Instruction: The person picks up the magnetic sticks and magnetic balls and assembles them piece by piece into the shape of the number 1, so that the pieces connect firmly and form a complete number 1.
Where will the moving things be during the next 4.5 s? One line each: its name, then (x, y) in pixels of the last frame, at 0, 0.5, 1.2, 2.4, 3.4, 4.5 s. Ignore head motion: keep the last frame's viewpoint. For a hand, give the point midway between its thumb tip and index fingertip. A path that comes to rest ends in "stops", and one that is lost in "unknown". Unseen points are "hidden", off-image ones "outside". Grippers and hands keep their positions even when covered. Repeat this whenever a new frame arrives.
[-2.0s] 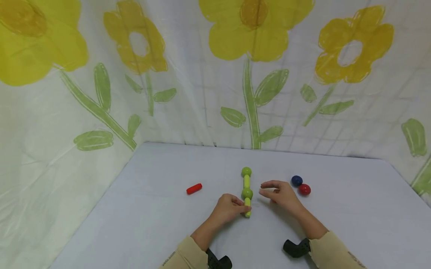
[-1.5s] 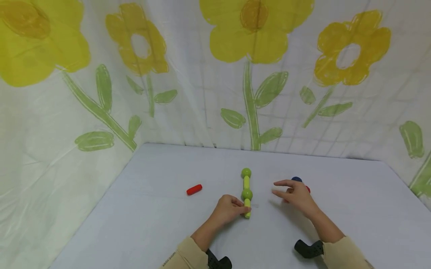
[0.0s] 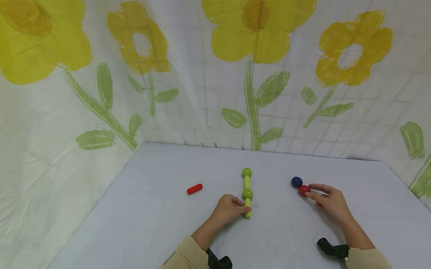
red magnetic ball: (304, 191) (304, 191) (304, 191) (288, 200) (266, 213) (250, 223)
right hand: (306, 189) (305, 190) (305, 191) (289, 201) (266, 213) (249, 224)

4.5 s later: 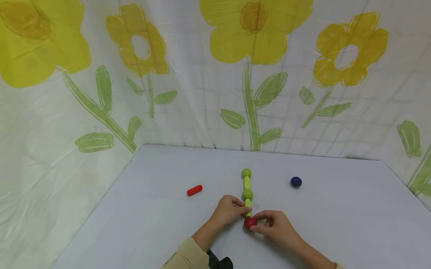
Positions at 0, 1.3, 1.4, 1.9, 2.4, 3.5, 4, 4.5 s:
left hand: (245, 210) (245, 210) (245, 210) (235, 198) (204, 183) (190, 191) stops

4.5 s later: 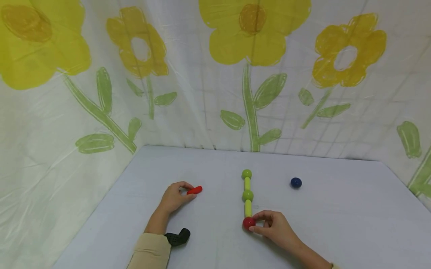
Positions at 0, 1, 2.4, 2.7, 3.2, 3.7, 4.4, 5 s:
red magnetic ball: (249, 223) (249, 223) (250, 209) (249, 207) (248, 202) (246, 199) (246, 198) hidden
red magnetic stick: (195, 191) (199, 183) (219, 186) (222, 189) (228, 195) (236, 211) (242, 213) (243, 212)
green ball-and-stick chain: (248, 195) (248, 195) (248, 185) (248, 183) (246, 179) (246, 177) (246, 177) hidden
left hand: (192, 193) (195, 186) (216, 189) (220, 191) (226, 196) (234, 212) (240, 215) (241, 214)
right hand: (247, 224) (248, 223) (249, 210) (249, 208) (247, 202) stops

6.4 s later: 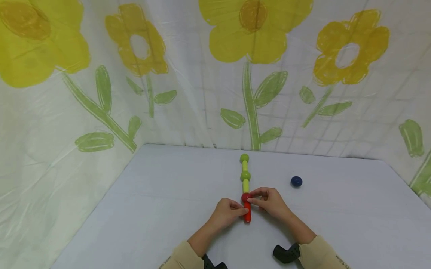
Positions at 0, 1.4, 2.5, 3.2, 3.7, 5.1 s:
right hand: (246, 198) (252, 191) (292, 171) (294, 177) (296, 180) (290, 186)

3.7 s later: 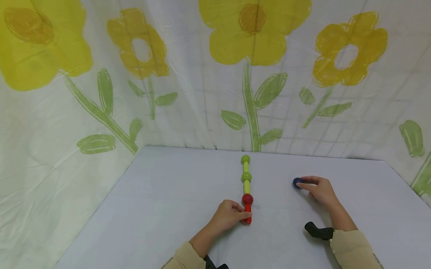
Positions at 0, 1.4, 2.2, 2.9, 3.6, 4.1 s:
blue magnetic ball: (298, 182) (291, 187) (279, 203) (263, 221) (250, 231) (247, 230)
right hand: (296, 181) (291, 187) (278, 202) (260, 221) (248, 231) (245, 228)

